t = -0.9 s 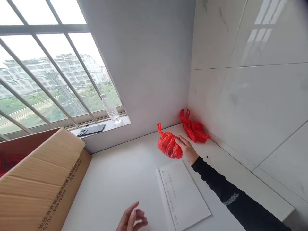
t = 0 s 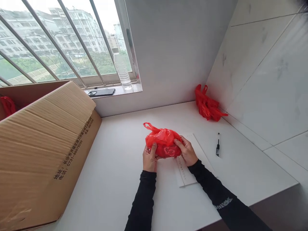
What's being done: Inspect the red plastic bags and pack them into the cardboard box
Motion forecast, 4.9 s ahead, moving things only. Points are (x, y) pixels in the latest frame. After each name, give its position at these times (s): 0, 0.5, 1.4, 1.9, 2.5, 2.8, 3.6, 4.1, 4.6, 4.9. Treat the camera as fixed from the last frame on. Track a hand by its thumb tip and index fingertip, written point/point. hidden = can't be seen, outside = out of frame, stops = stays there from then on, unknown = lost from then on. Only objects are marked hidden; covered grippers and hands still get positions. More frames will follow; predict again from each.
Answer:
small knotted red plastic bag: (164, 142) (164, 140) (162, 140) (166, 145) (167, 146) (167, 148) (167, 148) (172, 143) (169, 150) (168, 151)
left hand: (155, 142)/(155, 140) (159, 145)/(156, 141) (151, 143)/(156, 138) (159, 142)/(159, 135) (157, 143)/(159, 140) (157, 143)/(160, 139) (155, 147)/(157, 143) (163, 147)/(164, 141) (161, 145)/(162, 143) (158, 145)/(160, 144)
right hand: (175, 139)/(173, 139) (182, 135)/(181, 129) (179, 138)/(178, 132) (174, 145)/(171, 139) (173, 145)/(174, 140) (173, 147)/(172, 143) (174, 145)/(171, 144) (178, 140)/(176, 142) (175, 146)/(178, 151) (175, 147)/(178, 152)

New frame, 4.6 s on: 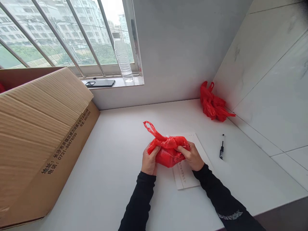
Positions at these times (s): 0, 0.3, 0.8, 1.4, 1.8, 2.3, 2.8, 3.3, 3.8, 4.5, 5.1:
small knotted red plastic bag: (168, 150) (167, 151) (174, 142) (170, 143) (162, 141) (166, 136) (163, 138) (166, 141) (168, 143) (168, 144) (165, 143)
left hand: (160, 144)/(161, 141) (157, 143)/(159, 142) (160, 143)/(167, 143) (164, 145)/(166, 142) (160, 143)/(159, 137) (166, 144)/(168, 142) (166, 146)/(162, 142) (164, 144)/(168, 144) (168, 145)/(168, 143) (161, 143)/(167, 140) (163, 144)/(164, 142)
right hand: (176, 146)/(178, 151) (175, 147)/(178, 152) (181, 138)/(178, 140) (178, 141)/(175, 141) (175, 144)/(173, 135) (176, 144)/(175, 140) (172, 147)/(173, 144) (174, 143)/(175, 141) (174, 143)/(175, 142) (175, 143)/(174, 140) (174, 145)/(173, 142)

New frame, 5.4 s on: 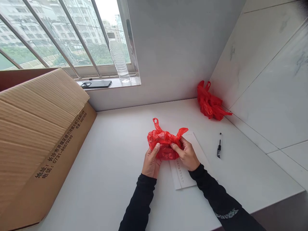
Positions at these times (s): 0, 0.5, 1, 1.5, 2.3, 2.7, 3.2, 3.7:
small knotted red plastic bag: (164, 143) (161, 141) (161, 145) (162, 149) (167, 144) (160, 146) (134, 155) (133, 150)
left hand: (161, 144)/(163, 140) (164, 146)/(160, 141) (159, 145)/(158, 139) (162, 146)/(161, 143) (163, 146)/(158, 139) (146, 141)/(150, 139) (117, 141)/(120, 140) (130, 147)/(130, 145)
right hand: (172, 142)/(171, 141) (169, 147)/(169, 140) (167, 149)/(169, 142) (169, 146)/(169, 139) (177, 142)/(174, 135) (165, 157)/(160, 156) (161, 174)/(151, 173) (160, 158)/(156, 160)

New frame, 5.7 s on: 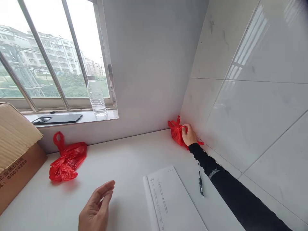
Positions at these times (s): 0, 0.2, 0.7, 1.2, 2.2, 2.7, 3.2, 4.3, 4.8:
larger knotted red plastic bag: (179, 133) (169, 145) (123, 196) (136, 193) (139, 190) (137, 191) (132, 194) (135, 192) (136, 192)
right hand: (183, 130)/(181, 129) (179, 132)/(177, 132) (147, 191)/(144, 178) (148, 197)/(147, 181) (151, 191)/(150, 187) (153, 189)/(150, 185) (149, 200)/(147, 189) (152, 190)/(152, 197) (148, 207)/(149, 202)

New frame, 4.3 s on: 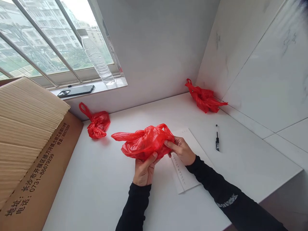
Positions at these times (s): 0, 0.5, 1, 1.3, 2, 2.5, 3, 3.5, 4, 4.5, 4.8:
larger knotted red plastic bag: (149, 142) (149, 143) (151, 141) (152, 145) (154, 143) (153, 146) (155, 146) (155, 147) (157, 148) stops
left hand: (158, 152)/(147, 138) (153, 149)/(144, 137) (146, 147)/(145, 138) (154, 151)/(149, 141) (153, 149)/(151, 144) (154, 151)/(146, 141) (151, 148)/(148, 140) (148, 147)/(146, 139) (157, 151)/(151, 143) (153, 150)/(150, 144) (154, 150)/(150, 143)
right hand: (165, 142)/(165, 146) (161, 152)/(162, 150) (163, 148)/(160, 139) (159, 153)/(160, 146) (161, 152)/(165, 150) (163, 153)/(162, 149) (164, 149)/(165, 149) (161, 153)/(158, 144) (162, 153)/(162, 147) (162, 151)/(163, 145) (163, 149)/(163, 145)

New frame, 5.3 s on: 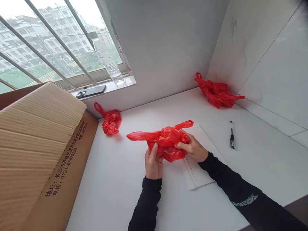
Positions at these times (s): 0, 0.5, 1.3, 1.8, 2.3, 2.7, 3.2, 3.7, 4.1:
larger knotted red plastic bag: (168, 143) (174, 157) (176, 154) (176, 153) (175, 154) (173, 156) (174, 152) (171, 139) (169, 151)
left hand: (157, 143)/(160, 138) (165, 148)/(159, 139) (165, 146)/(163, 139) (165, 147)/(164, 139) (167, 148)/(166, 143) (157, 143)/(161, 144) (168, 148)/(168, 143) (166, 148)/(164, 136) (164, 148)/(167, 148)
right hand: (174, 144)/(173, 139) (175, 144)/(174, 130) (173, 142)/(172, 143) (173, 144)/(172, 141) (173, 143)/(173, 143) (172, 144)/(168, 141) (176, 138)/(171, 137) (182, 136)/(171, 128) (179, 134)/(176, 127)

